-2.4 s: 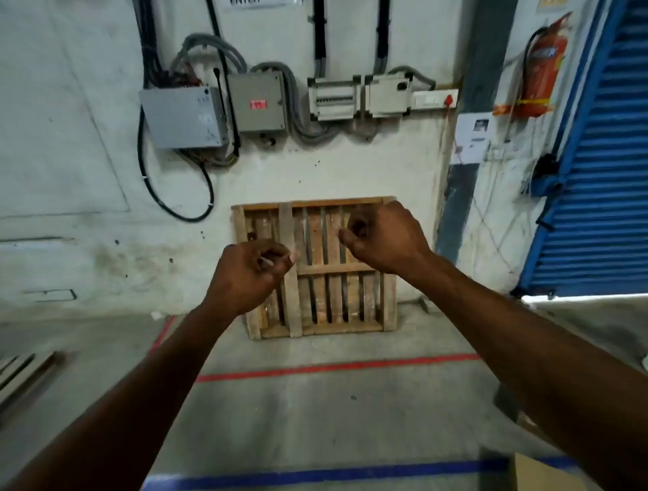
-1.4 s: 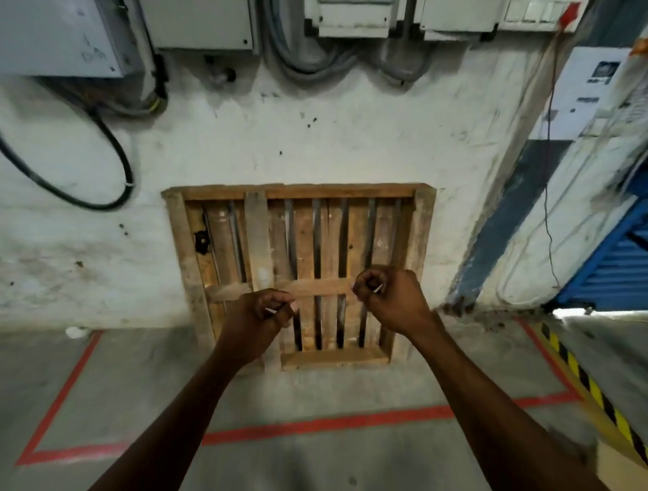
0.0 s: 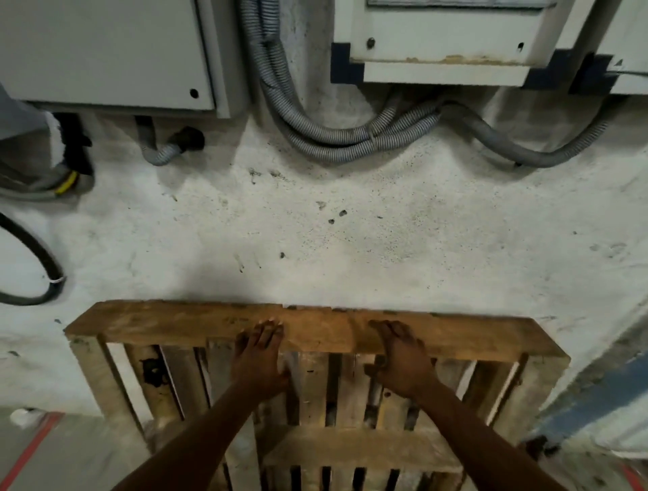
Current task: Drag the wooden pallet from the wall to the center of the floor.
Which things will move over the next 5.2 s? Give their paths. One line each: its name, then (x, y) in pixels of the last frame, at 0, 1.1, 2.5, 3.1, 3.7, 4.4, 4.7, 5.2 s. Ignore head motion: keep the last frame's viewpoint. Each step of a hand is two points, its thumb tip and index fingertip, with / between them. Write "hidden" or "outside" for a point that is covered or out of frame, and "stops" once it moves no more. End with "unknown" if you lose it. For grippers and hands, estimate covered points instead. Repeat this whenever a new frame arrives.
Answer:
wooden slatted pallet: (316, 415) outside outside outside outside outside outside outside
left hand: (297, 366)/(280, 324) outside unknown
right hand: (362, 366)/(372, 319) outside unknown

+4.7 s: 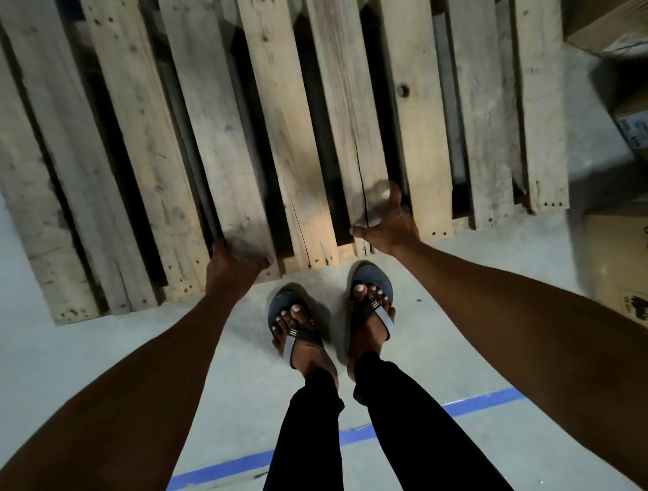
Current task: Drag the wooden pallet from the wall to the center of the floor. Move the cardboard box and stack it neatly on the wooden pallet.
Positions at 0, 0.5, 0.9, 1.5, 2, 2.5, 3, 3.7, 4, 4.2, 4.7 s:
wooden slatted pallet: (283, 101) (292, 46) stops
left hand: (272, 257)/(229, 240) (216, 476)/(168, 366) unknown
right hand: (350, 229)/(393, 180) outside unknown

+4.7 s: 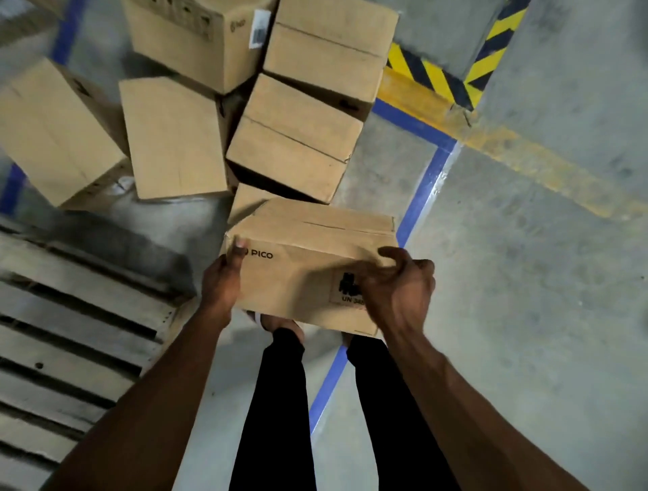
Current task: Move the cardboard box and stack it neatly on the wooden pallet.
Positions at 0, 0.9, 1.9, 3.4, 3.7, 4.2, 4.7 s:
brown cardboard box: (312, 263) (267, 270) hidden outside outside outside outside
left hand: (238, 234)/(252, 258) (170, 241)/(185, 252) unknown
right hand: (359, 267)/(375, 252) (339, 236)/(326, 250) unknown

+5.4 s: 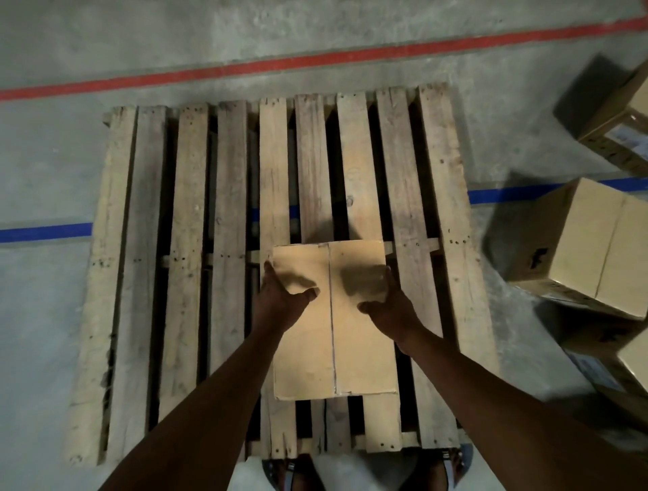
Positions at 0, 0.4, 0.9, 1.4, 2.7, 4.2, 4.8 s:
left hand: (324, 293)/(279, 266) (321, 311)/(275, 278) (313, 328)/(265, 287) outside unknown
right hand: (360, 306)/(378, 271) (364, 318)/(384, 271) (377, 345)/(404, 299) outside unknown

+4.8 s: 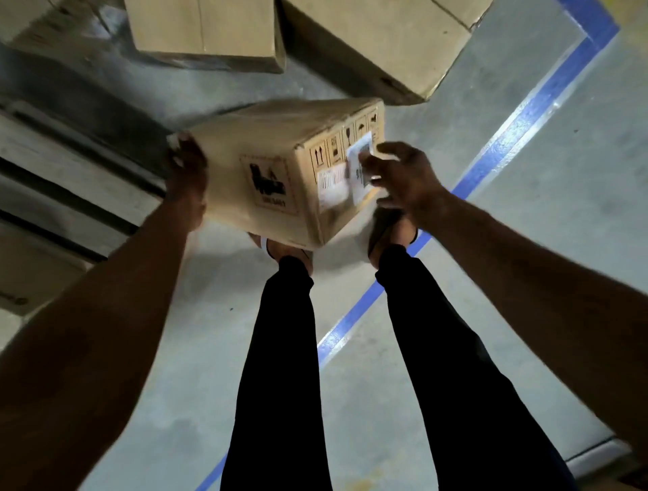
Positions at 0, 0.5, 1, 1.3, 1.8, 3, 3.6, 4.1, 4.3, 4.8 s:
brown cardboard box: (283, 170) (291, 168) hidden hidden outside outside outside outside outside outside
left hand: (190, 146)/(179, 151) (186, 164)/(186, 172) unknown
right hand: (358, 151)/(374, 147) (406, 90)/(363, 155) unknown

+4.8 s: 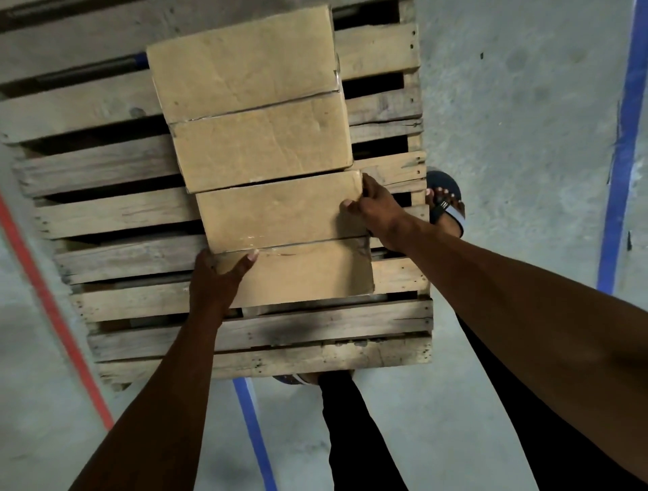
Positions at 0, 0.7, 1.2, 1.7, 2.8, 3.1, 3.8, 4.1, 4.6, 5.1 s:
brown cardboard box: (286, 241) (282, 242) (281, 242) (267, 243) (267, 243) (267, 243) (267, 243) (267, 243) hidden hidden
left hand: (256, 251)/(218, 247) (200, 162)/(209, 183) (200, 160)/(178, 182) (405, 392)/(362, 346) unknown
right hand: (344, 204)/(346, 185) (342, 207)/(362, 169) (397, 162)/(401, 157) (626, 355)/(594, 314) unknown

